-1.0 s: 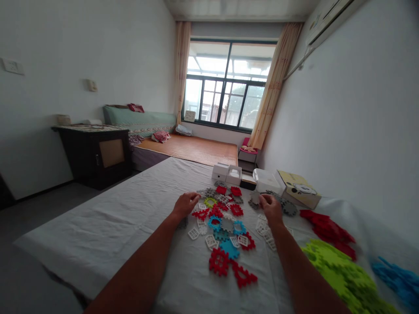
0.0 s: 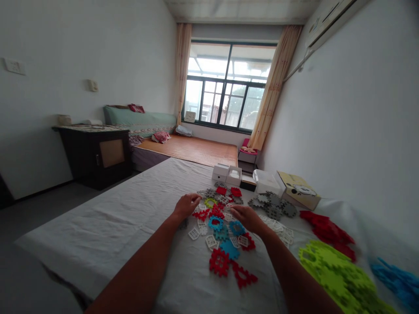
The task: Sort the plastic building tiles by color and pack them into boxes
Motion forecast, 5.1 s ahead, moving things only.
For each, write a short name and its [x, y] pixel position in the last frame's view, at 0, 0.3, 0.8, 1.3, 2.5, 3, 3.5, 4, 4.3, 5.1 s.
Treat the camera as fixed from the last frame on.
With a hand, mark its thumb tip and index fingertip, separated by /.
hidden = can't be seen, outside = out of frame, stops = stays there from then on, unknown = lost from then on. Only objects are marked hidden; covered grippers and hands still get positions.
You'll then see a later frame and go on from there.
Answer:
gray plastic tile: [230, 212] [236, 210] [270, 198] hidden hidden hidden hidden hidden hidden hidden
blue tile with cutout: [237, 228] [237, 228] [237, 228] hidden [320, 225] [396, 273] hidden hidden hidden hidden
red triangular tile: [243, 276] [243, 276] [243, 276] [243, 276] [243, 276] [243, 276] [242, 274] [236, 259] stops
left hand: [200, 199]/[203, 199] [200, 200]/[202, 199] [201, 200]/[203, 201] [201, 199]/[203, 200] [202, 200]/[203, 201] [207, 203]/[207, 202] [184, 234]/[184, 213] [210, 214]/[210, 201] [234, 201]/[234, 191] [228, 190]/[226, 193]
right hand: [233, 212]/[230, 213] [239, 205]/[237, 206] [272, 199]/[275, 195] [223, 225]/[223, 220] [328, 225]/[328, 221] [415, 264]/[410, 255] [249, 279]/[243, 240] [240, 229]/[234, 224] [242, 232]/[236, 231] [240, 232]/[234, 231]

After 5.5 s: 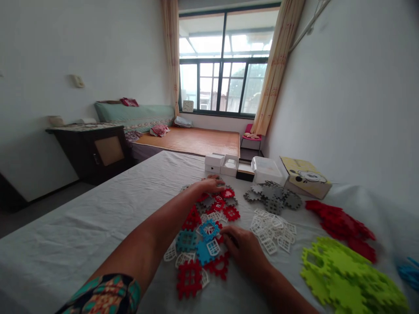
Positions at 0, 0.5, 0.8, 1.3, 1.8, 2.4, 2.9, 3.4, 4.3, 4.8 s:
blue tile with cutout: [209, 229] [209, 229] [209, 229] [186, 249] [208, 230] outside hidden hidden hidden hidden
red triangular tile: [219, 266] [219, 266] [219, 266] [219, 266] [219, 266] [219, 266] [219, 266] [230, 242] [338, 218] hidden
left hand: [226, 190]/[225, 183] [195, 197]/[198, 194] [174, 194]/[177, 193] [179, 194]/[183, 194] [178, 194]/[182, 193] [179, 194]/[182, 192] [176, 196]/[181, 194] stops
right hand: [227, 238]/[220, 237] [233, 231]/[229, 230] [217, 246]/[216, 228] [204, 253]/[203, 235] [225, 229]/[220, 225] outside [225, 290]/[222, 261] [233, 252]/[227, 246] [364, 214]/[357, 205] [214, 258]/[208, 239]

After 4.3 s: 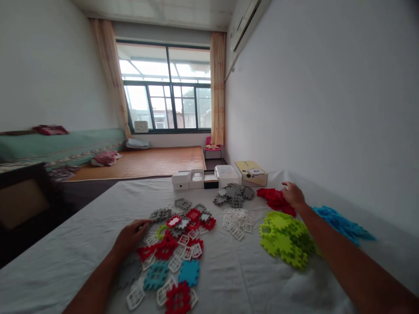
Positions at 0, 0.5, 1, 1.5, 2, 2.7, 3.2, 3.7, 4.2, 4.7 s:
red tile with cutout: [195, 247] [197, 249] [200, 236] [202, 239] [244, 207] [274, 196] hidden hidden hidden hidden
red square window tile: [208, 222] [208, 222] [208, 222] [208, 222] [208, 222] [208, 222] [206, 226] [211, 229] [222, 219] [283, 185]
right hand: [285, 187]/[281, 184] [198, 264]/[190, 250] [209, 243]/[196, 234] [206, 244]/[205, 242] [248, 207]/[247, 200] [278, 189]/[279, 183] [208, 236]/[208, 231] [216, 224]/[216, 226] [226, 214]/[224, 211] [289, 185]/[289, 186]

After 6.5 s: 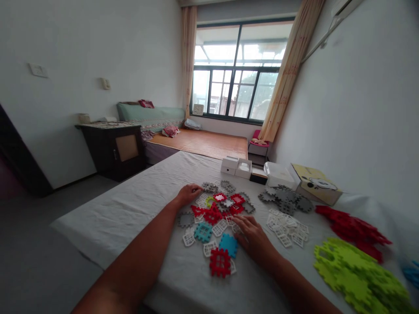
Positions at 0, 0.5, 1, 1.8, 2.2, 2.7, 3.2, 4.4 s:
white lattice window piece: hidden [232, 232] [247, 226] hidden hidden hidden hidden hidden
white lattice window piece: hidden hidden hidden [237, 227] [265, 214] hidden hidden hidden
white lattice window piece: hidden hidden hidden hidden [236, 226] [233, 224] [245, 222] hidden
right hand: [237, 234]/[230, 221] [232, 241]/[224, 234] [247, 231]/[243, 227] [242, 231]/[236, 224] [262, 214]/[258, 214] [237, 237]/[229, 227] [249, 224]/[241, 221] [245, 231]/[239, 222]

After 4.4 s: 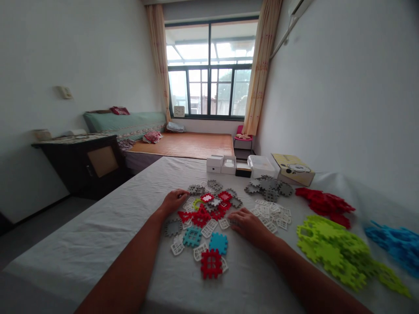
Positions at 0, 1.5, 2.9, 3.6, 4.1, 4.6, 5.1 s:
white lattice window piece: [225, 223] [256, 210] hidden hidden hidden hidden hidden
white lattice window piece: [209, 229] [209, 229] [209, 229] [236, 223] hidden hidden hidden
right hand: [233, 228]/[228, 220] [254, 204]/[251, 202] [227, 234]/[212, 226] [240, 222]/[232, 220] [244, 214]/[237, 213] [216, 250]/[207, 232] [215, 250]/[205, 232]

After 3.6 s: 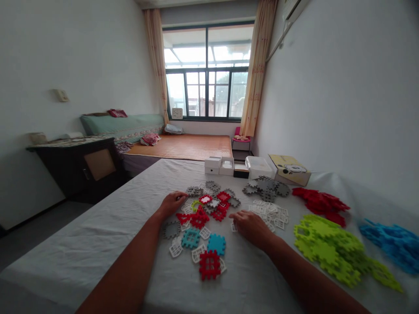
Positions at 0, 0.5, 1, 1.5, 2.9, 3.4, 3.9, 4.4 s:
solid blue square tile: [217, 244] [217, 244] [217, 244] [217, 244] [217, 244] [223, 260] [230, 239] [233, 227]
white lattice window piece: [205, 233] [205, 233] [204, 233] [205, 234] [253, 213] hidden hidden hidden
right hand: [239, 223]/[230, 221] [242, 215]/[236, 214] [215, 251]/[205, 233] [214, 251]/[204, 233] [250, 207]/[245, 204] [227, 271]/[214, 241] [233, 259]/[222, 231] [234, 219]/[231, 222]

